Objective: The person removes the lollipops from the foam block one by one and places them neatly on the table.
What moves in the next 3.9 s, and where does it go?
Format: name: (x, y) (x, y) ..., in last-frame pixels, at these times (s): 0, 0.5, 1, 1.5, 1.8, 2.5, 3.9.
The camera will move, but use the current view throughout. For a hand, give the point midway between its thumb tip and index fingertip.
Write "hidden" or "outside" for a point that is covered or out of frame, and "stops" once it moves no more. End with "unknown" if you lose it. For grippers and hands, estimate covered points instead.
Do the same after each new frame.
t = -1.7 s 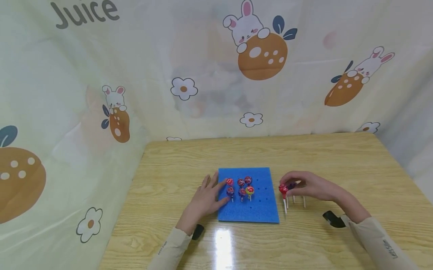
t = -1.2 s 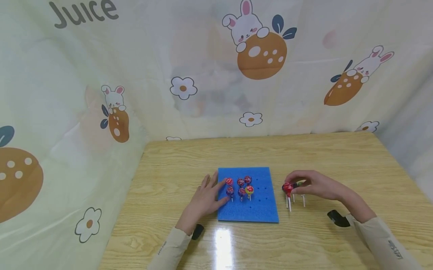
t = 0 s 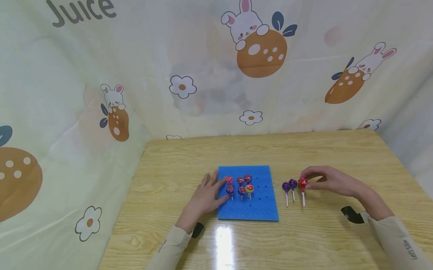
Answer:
red lollipop: (302, 184) (311, 187) stops
right hand: (307, 181) (314, 183) (314, 184) (313, 183) (313, 180) (310, 177) (291, 173)

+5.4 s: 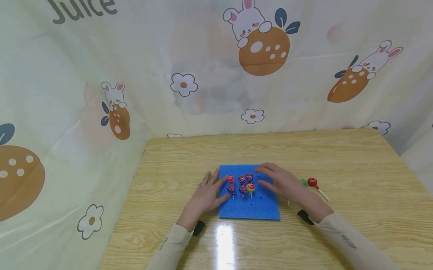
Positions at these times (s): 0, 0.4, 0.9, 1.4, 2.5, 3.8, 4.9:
purple lollipop: (249, 178) (249, 178) (249, 178) (250, 177) (260, 184) (273, 183) (286, 183)
right hand: (262, 177) (256, 176) (255, 177) (256, 175) (265, 183) (277, 182) (290, 181)

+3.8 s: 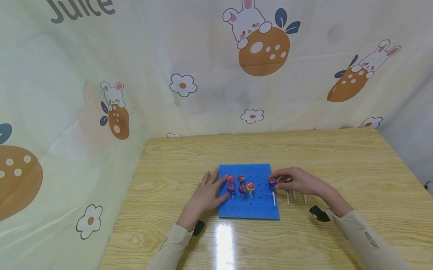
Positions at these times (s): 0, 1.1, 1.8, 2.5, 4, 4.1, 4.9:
purple lollipop: (272, 182) (286, 183) (295, 180) (306, 178) (324, 180) stops
right hand: (277, 182) (290, 181) (300, 177) (309, 175) (325, 180) stops

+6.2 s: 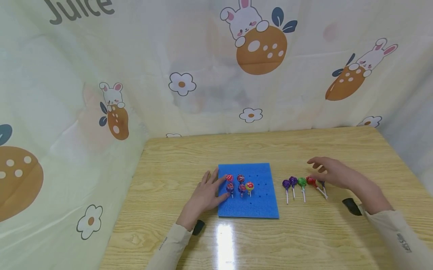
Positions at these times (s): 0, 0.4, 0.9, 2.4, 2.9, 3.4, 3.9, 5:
right hand: (311, 168) (296, 168) (282, 172) (253, 184) (253, 185) (254, 185) (256, 179) (261, 181)

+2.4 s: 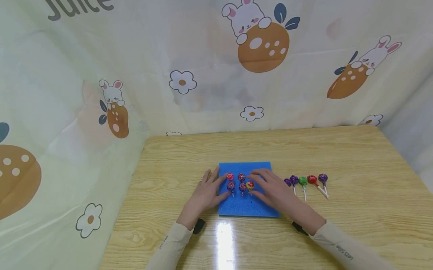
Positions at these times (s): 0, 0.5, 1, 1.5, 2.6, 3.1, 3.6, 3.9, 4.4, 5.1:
yellow lollipop: (250, 185) (250, 185) (251, 184) (252, 178) (259, 181) (266, 180) (276, 178) (282, 177) (291, 178) (306, 177)
right hand: (254, 184) (254, 184) (255, 184) (257, 178) (262, 180) (270, 178) (280, 176) (286, 175) (294, 176) (308, 175)

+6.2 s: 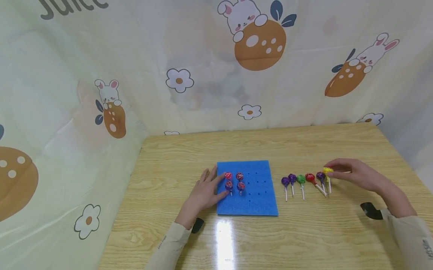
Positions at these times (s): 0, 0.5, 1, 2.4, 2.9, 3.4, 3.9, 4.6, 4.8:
right hand: (330, 169) (331, 173) (332, 172) (323, 168) (316, 167) (307, 167) (298, 167) (283, 171) (279, 172)

